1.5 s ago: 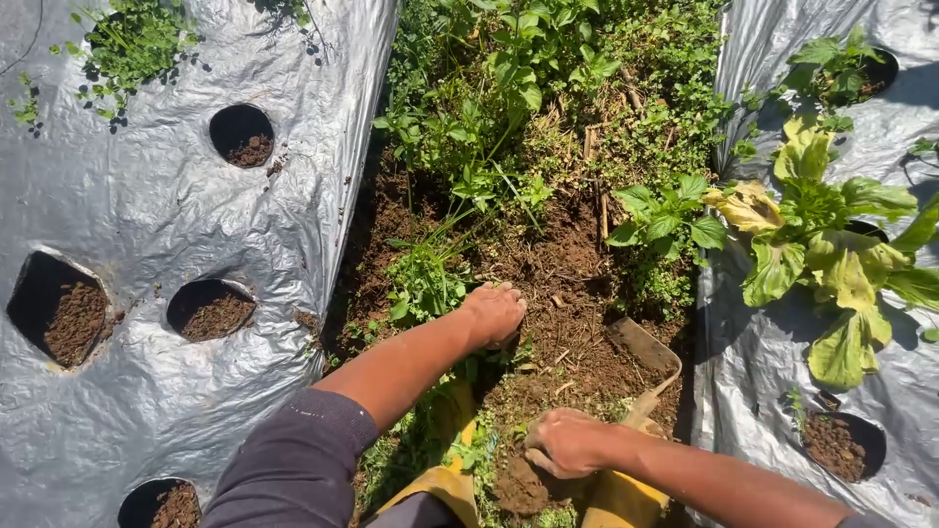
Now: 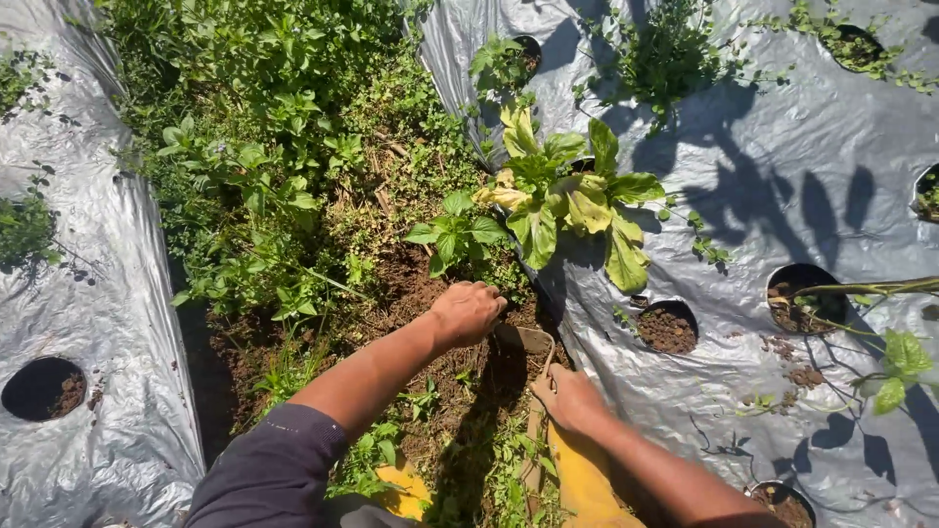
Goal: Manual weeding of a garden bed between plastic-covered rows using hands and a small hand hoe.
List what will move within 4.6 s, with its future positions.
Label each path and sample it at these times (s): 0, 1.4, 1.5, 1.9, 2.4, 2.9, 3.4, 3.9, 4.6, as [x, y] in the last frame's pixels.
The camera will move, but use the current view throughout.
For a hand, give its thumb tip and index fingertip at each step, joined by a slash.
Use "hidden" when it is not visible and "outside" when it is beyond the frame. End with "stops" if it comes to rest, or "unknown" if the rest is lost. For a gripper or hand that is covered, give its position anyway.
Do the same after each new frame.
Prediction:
small hand hoe with wooden handle: [541, 389] [540, 405] [540, 400] [533, 394] [521, 386] stops
left hand: [490, 309]/[501, 304] [495, 399]/[476, 400] [498, 398]/[481, 399] [479, 347]/[466, 362] [476, 312]/[474, 303] [479, 317]/[488, 309] [477, 334]/[480, 318] [467, 332]/[475, 321] [476, 323]/[483, 321]
right hand: [535, 387]/[549, 397] [539, 394]/[542, 377] [538, 387]/[544, 374] [527, 382]/[542, 395] [537, 319]/[534, 294] [517, 304]/[517, 281] [552, 324]/[551, 308] [525, 311]/[526, 300] [487, 295]/[492, 283]

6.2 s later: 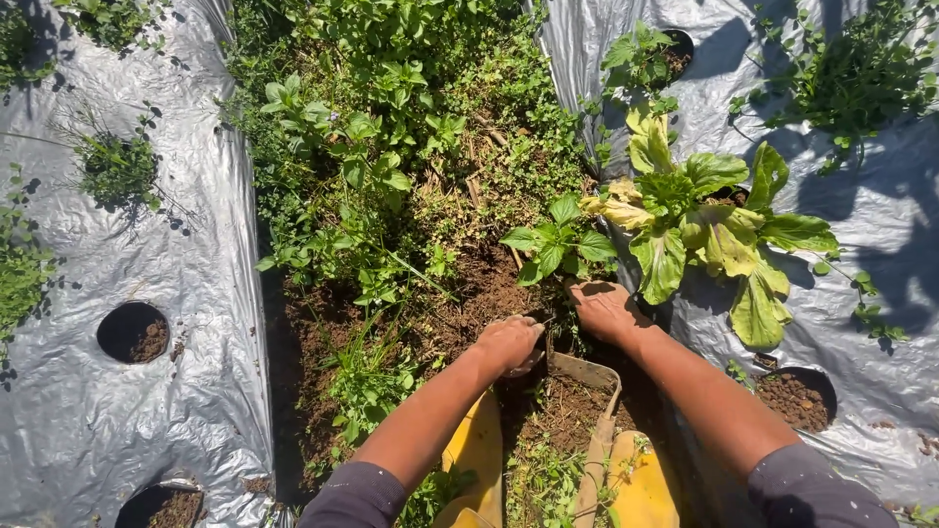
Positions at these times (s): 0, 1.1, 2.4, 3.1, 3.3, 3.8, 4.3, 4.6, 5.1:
broad-leaved green weed bunch: [558, 241] [558, 241] [484, 250] [474, 274] [476, 276] [475, 276] [472, 276] stops
left hand: [543, 334]/[544, 335] [533, 335]/[535, 335] [521, 286]/[525, 252] [535, 303]/[528, 273] [534, 305]/[527, 276] [528, 307]/[524, 277] [528, 307]/[523, 277] [524, 306]/[519, 281] [518, 302]/[511, 288]
right hand: [583, 308]/[583, 308] [567, 314]/[573, 326] [586, 275]/[586, 278] [584, 255]/[587, 261] [575, 282]/[578, 288] [584, 253]/[581, 246] [567, 267]/[558, 262] [561, 243]/[547, 217] [558, 265]/[548, 272]

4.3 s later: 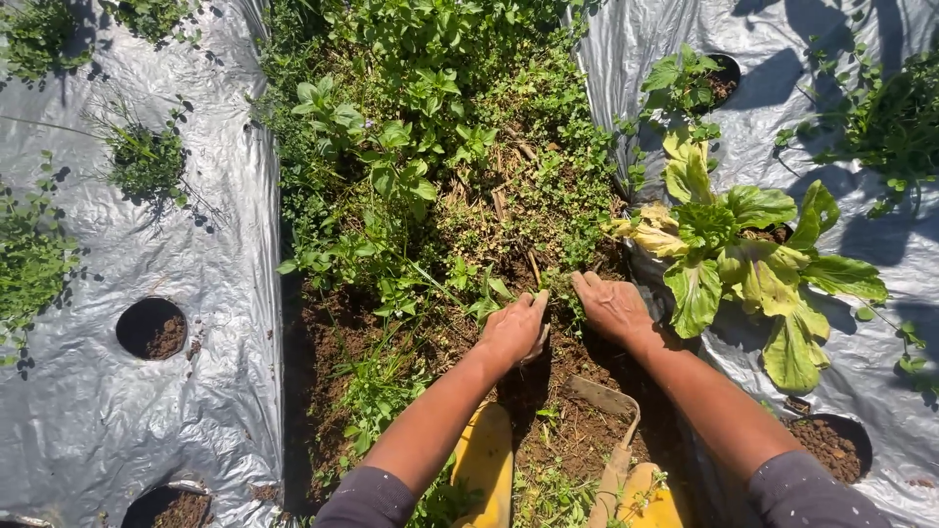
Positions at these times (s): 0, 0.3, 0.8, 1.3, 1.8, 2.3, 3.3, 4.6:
small hand hoe with wooden handle: [621, 456] [621, 456] [621, 456] [621, 456] [621, 456] [621, 456] [621, 456] [601, 354]
broad-leaved green weed bunch: [493, 298] [492, 298] [488, 296] [501, 309] [516, 312] [548, 389] outside [527, 523]
left hand: [547, 332]/[543, 300] [543, 331]/[539, 304] [537, 327]/[531, 311] [538, 324]/[537, 311] [546, 331]/[547, 333] [546, 365]/[537, 366] [528, 345]/[520, 339] [481, 315]/[477, 293]
right hand: [590, 295]/[581, 288] [586, 270]/[572, 242] [581, 293]/[570, 299] [556, 291]/[552, 297] [574, 303]/[567, 305] [580, 366]/[566, 365] outside/[550, 485] [587, 391]/[609, 369]

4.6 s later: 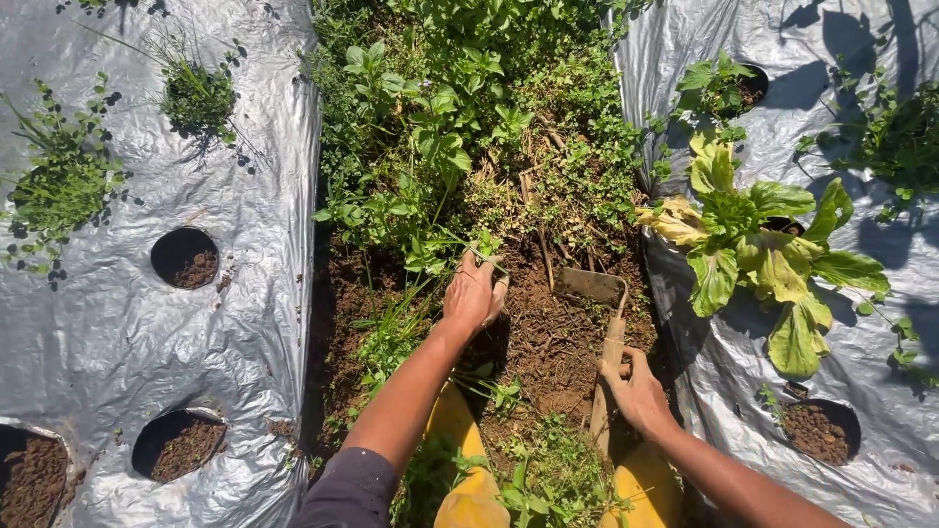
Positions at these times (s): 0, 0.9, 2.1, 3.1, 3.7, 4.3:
small hand hoe with wooden handle: [615, 331] [577, 226] [539, 261] [540, 272] [571, 235] [542, 272]
left hand: [506, 283]/[502, 263] [494, 290]/[495, 276] [489, 294]/[487, 281] [491, 302]/[488, 269] [496, 328]/[493, 291] [493, 321]/[491, 295]
right hand: [599, 364]/[619, 349] [551, 299]/[570, 292] [530, 331]/[556, 305] [536, 346]/[553, 320] [547, 306]/[570, 290] [539, 348]/[555, 325]

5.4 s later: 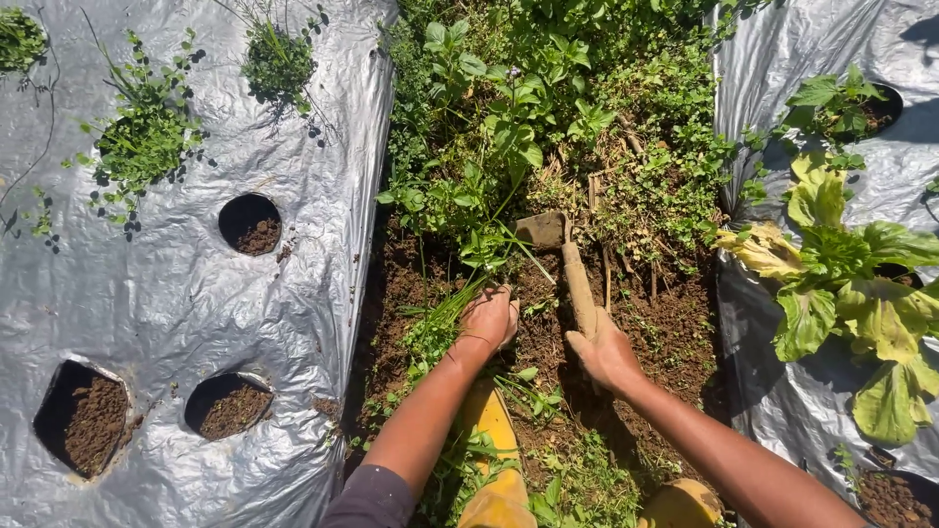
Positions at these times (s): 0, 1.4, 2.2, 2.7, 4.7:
small hand hoe with wooden handle: [574, 267] [615, 313] [565, 295] [555, 305] [699, 432]
left hand: [517, 309]/[509, 299] [542, 346]/[530, 332] [503, 313]/[500, 295] [502, 315]/[500, 312] [634, 412]/[659, 391]
right hand: [570, 334]/[587, 319] [606, 393]/[634, 366] [565, 367]/[589, 339] [571, 385]/[590, 348] [684, 515]/[710, 498]

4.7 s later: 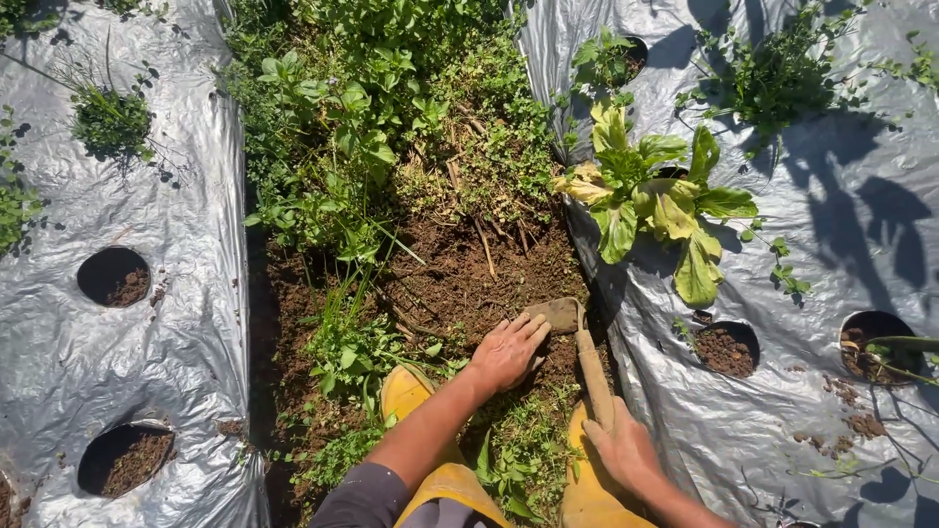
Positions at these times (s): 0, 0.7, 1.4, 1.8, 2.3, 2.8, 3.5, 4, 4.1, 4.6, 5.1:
small hand hoe with wooden handle: [587, 349] [616, 303] [556, 336] [571, 335] [540, 355] [513, 341] [520, 342] [521, 345] [521, 346] [536, 343] [544, 350]
left hand: [531, 350]/[548, 326] [526, 339]/[513, 309] [519, 356]/[511, 332] [474, 374]/[476, 355] [448, 398]/[448, 365] [452, 363]/[461, 352] [448, 356]/[472, 320] [480, 367]/[477, 340] [477, 370]/[477, 343] [477, 379]/[475, 339] [453, 419]/[459, 391]
right hand: [590, 422]/[611, 402] [607, 374]/[626, 373] [565, 404]/[577, 390] [566, 406]/[582, 396] [536, 432]/[563, 397] [515, 412]/[537, 384] [516, 409]/[529, 401] [516, 411]/[531, 391] [514, 411]/[530, 391] [524, 405]/[531, 405] [532, 414]/[545, 417]

